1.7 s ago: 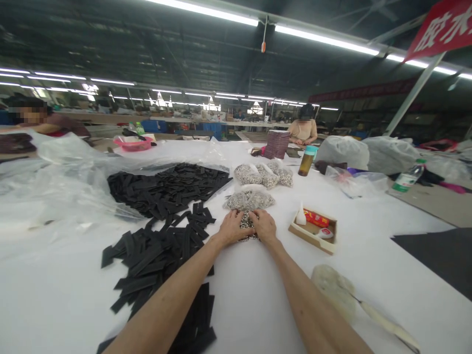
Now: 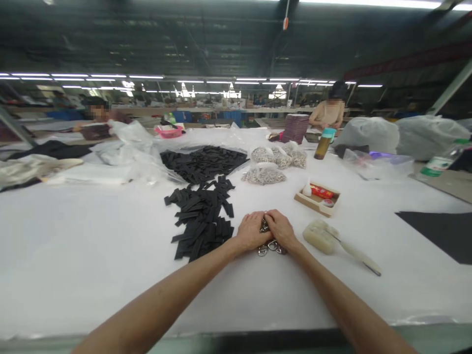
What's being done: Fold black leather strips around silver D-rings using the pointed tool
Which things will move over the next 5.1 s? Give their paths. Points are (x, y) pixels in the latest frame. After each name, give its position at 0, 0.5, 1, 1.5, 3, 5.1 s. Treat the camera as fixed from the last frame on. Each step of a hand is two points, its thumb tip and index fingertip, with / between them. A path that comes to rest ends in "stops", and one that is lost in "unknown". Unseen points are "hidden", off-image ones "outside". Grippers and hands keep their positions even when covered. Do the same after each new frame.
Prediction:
pile of loose silver D-rings: (268, 237) (266, 244) (265, 247) (264, 248) hidden (269, 245)
left hand: (273, 231)/(268, 219) (241, 258)/(244, 237) (228, 241)/(231, 230) (216, 227)/(222, 220) (162, 192)/(160, 194) unknown
right hand: (266, 216)/(263, 218) (271, 223)/(268, 223) (266, 223)/(263, 223) (265, 229)/(261, 230) (218, 206)/(222, 197) (258, 174)/(261, 175)

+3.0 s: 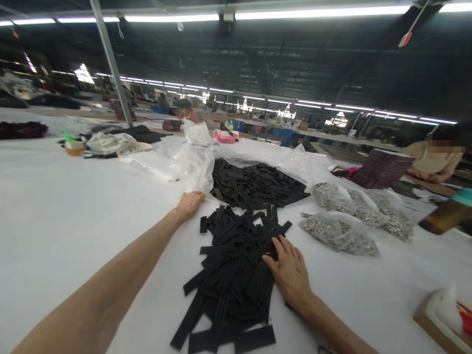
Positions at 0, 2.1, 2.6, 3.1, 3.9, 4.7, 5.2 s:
small pile of black leather strips: (236, 270) (242, 262) stops
open clear bag of D-rings: (339, 233) (328, 225) (330, 225) (338, 230) (360, 238) stops
right hand: (267, 255)/(273, 239) (337, 226)/(340, 228) (349, 221)/(349, 221) (355, 225)/(352, 226) outside outside outside/(367, 348)

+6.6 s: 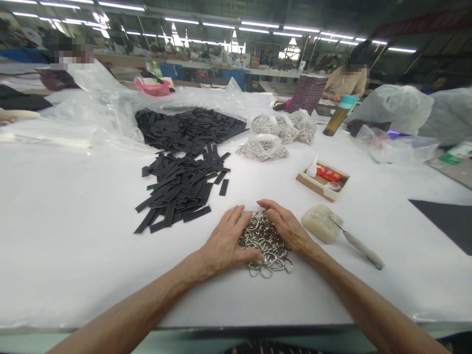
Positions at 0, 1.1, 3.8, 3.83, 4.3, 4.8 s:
slim silver utility knife: hidden hidden (367, 153) (367, 154) (369, 165) outside
left hand: (265, 260)/(253, 214) (258, 270)/(261, 217) unknown
right hand: (267, 210)/(258, 203) (323, 238)/(333, 216) (362, 158)/(368, 157) (362, 159)/(368, 157) (375, 169)/(372, 173) outside

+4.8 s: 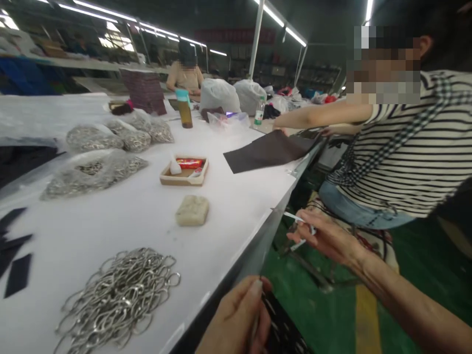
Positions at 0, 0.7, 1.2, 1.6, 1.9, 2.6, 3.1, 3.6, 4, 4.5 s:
white-handled pointed tool: hidden (285, 300) (282, 294) (279, 296) (280, 297) (282, 297) (284, 291) (287, 279) stops
slim silver utility knife: (299, 222) (307, 285) (295, 278) (292, 268) (293, 269) (293, 266) (298, 265) (305, 257) (303, 256) (297, 263)
right hand: (300, 213)/(305, 230) (302, 286)/(302, 289) (300, 279)/(295, 284) (298, 277)/(290, 270) (295, 276)/(287, 267) (290, 267)/(288, 272) (298, 270)/(291, 275) (302, 259)/(300, 267) (299, 262)/(298, 270) (299, 265)/(297, 273)

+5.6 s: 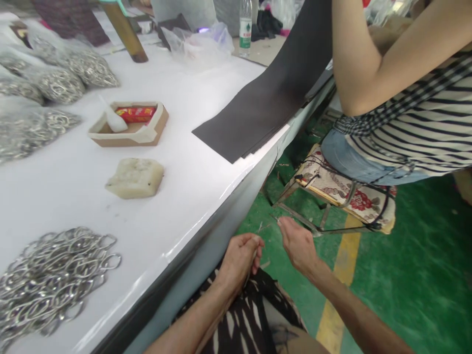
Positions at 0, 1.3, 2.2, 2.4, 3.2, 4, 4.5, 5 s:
white-handled pointed tool: (255, 251) (256, 248) (254, 247) (248, 266) (248, 267) (247, 268) (247, 270) (249, 264)
slim silver utility knife: (282, 221) (274, 233) (274, 233) (280, 225) (281, 221) (270, 232) (283, 223) (280, 228)

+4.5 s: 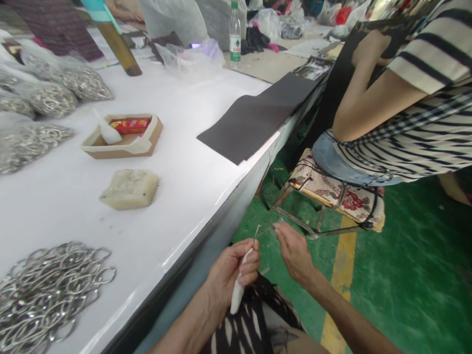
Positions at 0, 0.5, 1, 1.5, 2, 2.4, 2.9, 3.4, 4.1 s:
white-handled pointed tool: (243, 275) (245, 269) (251, 268) (254, 245) (252, 237) stops
slim silver utility knife: (277, 226) (274, 231) (279, 225) (284, 219) (273, 235) (273, 230) (270, 238) (283, 228) (270, 237)
left hand: (255, 245)/(255, 249) (258, 241)/(262, 249) (263, 243)/(265, 252) (261, 238)/(262, 254) (250, 240)/(257, 249) (251, 242)/(257, 256) (250, 242)/(256, 256) (248, 242)/(252, 254) (245, 243)/(247, 255)
right hand: (273, 232)/(265, 235) (275, 235)/(270, 241) (278, 228)/(276, 238) (281, 227)/(279, 237) (274, 232)/(271, 240) (272, 235)/(269, 240) (270, 236)/(266, 240) (277, 235)/(275, 242) (273, 237)/(272, 245)

